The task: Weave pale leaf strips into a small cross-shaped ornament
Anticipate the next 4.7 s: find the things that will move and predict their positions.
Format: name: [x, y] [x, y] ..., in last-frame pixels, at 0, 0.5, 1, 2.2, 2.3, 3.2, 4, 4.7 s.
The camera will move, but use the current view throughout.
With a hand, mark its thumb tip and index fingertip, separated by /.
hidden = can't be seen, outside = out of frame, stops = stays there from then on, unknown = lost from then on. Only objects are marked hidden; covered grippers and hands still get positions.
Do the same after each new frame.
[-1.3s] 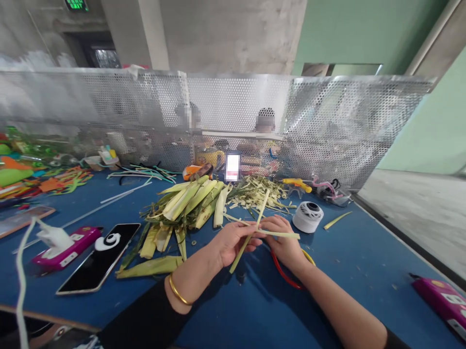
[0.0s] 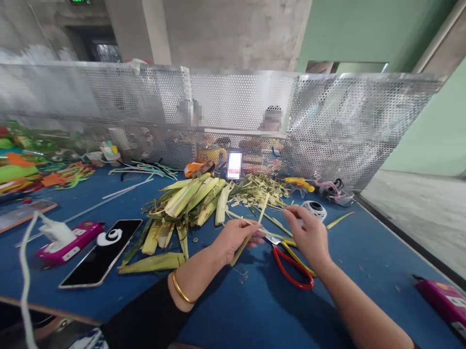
cross of woven pale leaf strips: [258, 226] [252, 223] [261, 225] [258, 230] [257, 227] [255, 226] [266, 248] [255, 228]
left hand: [263, 226]/[263, 229] [262, 225]/[258, 223] [270, 233]/[269, 225] [264, 227]/[266, 233] [263, 224]/[264, 228] [261, 223]/[262, 226] [280, 248]/[277, 265] [256, 229]/[261, 230]
right hand: [281, 213]/[279, 220] [250, 236]/[260, 252] [269, 218]/[270, 221] [260, 231]/[255, 233] [264, 226]/[259, 219] [266, 222]/[263, 228] [261, 227]/[267, 238] [265, 232]/[262, 237]

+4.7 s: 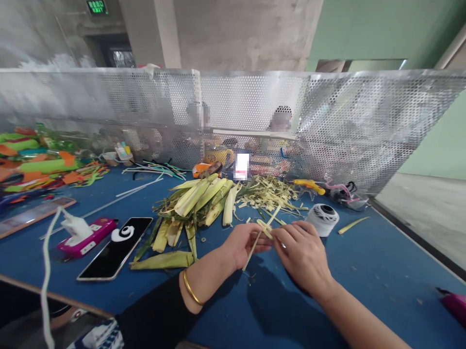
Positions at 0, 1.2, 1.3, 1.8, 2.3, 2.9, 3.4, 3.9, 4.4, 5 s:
cross of woven pale leaf strips: [264, 230] [266, 233] [262, 229] [263, 228] [273, 232] [271, 228] [272, 231] [273, 233] [273, 233] [283, 250]
left hand: [265, 231]/[270, 232] [274, 234]/[272, 236] [269, 229]/[268, 230] [270, 230]/[267, 228] [279, 240]/[279, 240] [273, 231]/[271, 230] [271, 235]/[270, 234] [271, 236]/[271, 236] [272, 238]/[272, 240] [285, 257]/[286, 263]
right hand: [275, 234]/[271, 240] [270, 229]/[272, 243] [271, 229]/[272, 242] [274, 239]/[264, 240] [278, 229]/[282, 238] [278, 232]/[273, 237] [278, 233]/[281, 240] [278, 239]/[281, 244] [275, 235]/[279, 244] [283, 227]/[285, 234]

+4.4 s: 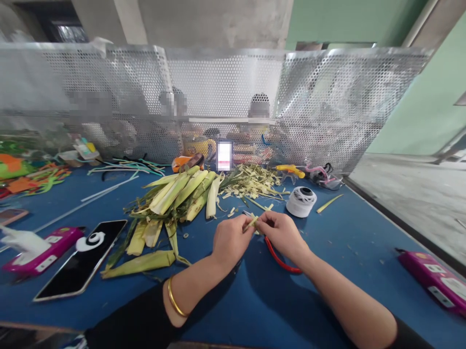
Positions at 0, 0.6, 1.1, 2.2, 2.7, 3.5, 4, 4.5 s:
cross of woven pale leaf strips: [255, 221] [265, 236] [265, 244] [258, 231] [242, 217] [246, 214] [246, 216] [256, 232]
left hand: [254, 225]/[255, 227] [266, 242]/[267, 248] [275, 248]/[268, 257] [267, 233]/[255, 243] [253, 218]/[249, 221] [253, 213]/[247, 220] [258, 218]/[250, 224] [266, 232]/[260, 241]
right hand: [257, 223]/[261, 231] [264, 213]/[267, 220] [261, 214]/[263, 220] [268, 204]/[271, 214] [244, 239]/[242, 243] [254, 219]/[256, 229] [258, 215]/[259, 228] [262, 209]/[264, 212]

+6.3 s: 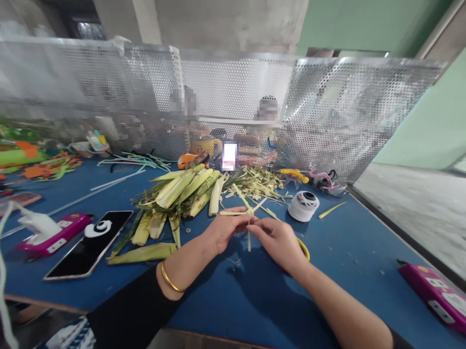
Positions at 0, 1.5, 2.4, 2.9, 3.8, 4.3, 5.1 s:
cross of woven pale leaf strips: [250, 214] [249, 216] [260, 238] [255, 233] [250, 212] [250, 214] [253, 215]
left hand: [257, 216]/[251, 212] [257, 211]/[250, 224] [268, 241]/[247, 247] [266, 220]/[263, 242] [254, 208]/[254, 214] [255, 210]/[252, 213] [259, 216]/[256, 217]
right hand: [252, 223]/[256, 236] [255, 218]/[261, 236] [260, 218]/[263, 229] [265, 216]/[267, 228] [256, 222]/[257, 234] [246, 233]/[251, 248] [267, 210]/[268, 218]

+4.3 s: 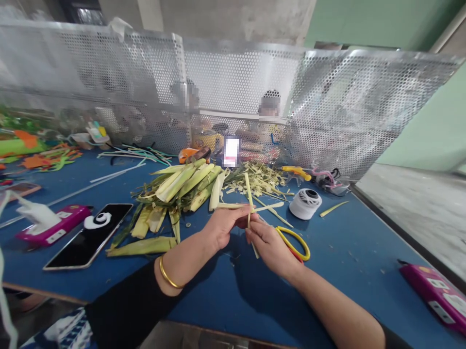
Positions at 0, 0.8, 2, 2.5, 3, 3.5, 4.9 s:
left hand: [257, 207]/[254, 210] [260, 213]/[258, 213] [256, 207]/[257, 218] [251, 198]/[259, 210] [251, 205]/[256, 205] [254, 209]/[261, 213] [245, 195]/[259, 203]
right hand: [246, 229]/[251, 244] [269, 207]/[270, 215] [258, 217]/[263, 234] [258, 216]/[261, 218] [273, 202]/[267, 204] [264, 215]/[259, 220] [269, 206]/[268, 201]

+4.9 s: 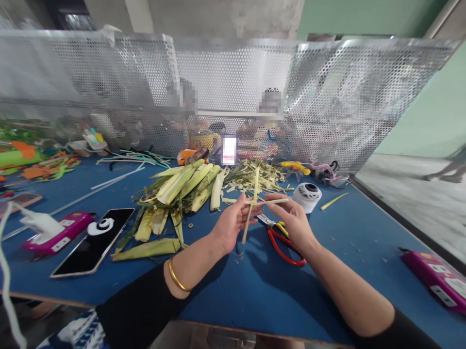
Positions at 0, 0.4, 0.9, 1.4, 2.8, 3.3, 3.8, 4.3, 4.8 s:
cross of woven pale leaf strips: [254, 203] [265, 204] [269, 203] [256, 206] [255, 210] [255, 212] [266, 242] [254, 214] [254, 210]
left hand: [245, 193]/[260, 200] [273, 221]/[270, 201] [250, 211]/[257, 199] [257, 206]/[259, 205] [264, 215]/[260, 209] [263, 215]/[259, 210] [278, 236]/[273, 248] [257, 214]/[259, 217] [261, 214]/[258, 213]
right hand: [269, 203]/[269, 198] [264, 207]/[266, 204] [271, 206]/[270, 203] [269, 205]/[269, 203] [254, 229]/[256, 237] [252, 234]/[248, 239] [260, 213]/[262, 218] [262, 218]/[260, 224] [257, 222]/[251, 225]

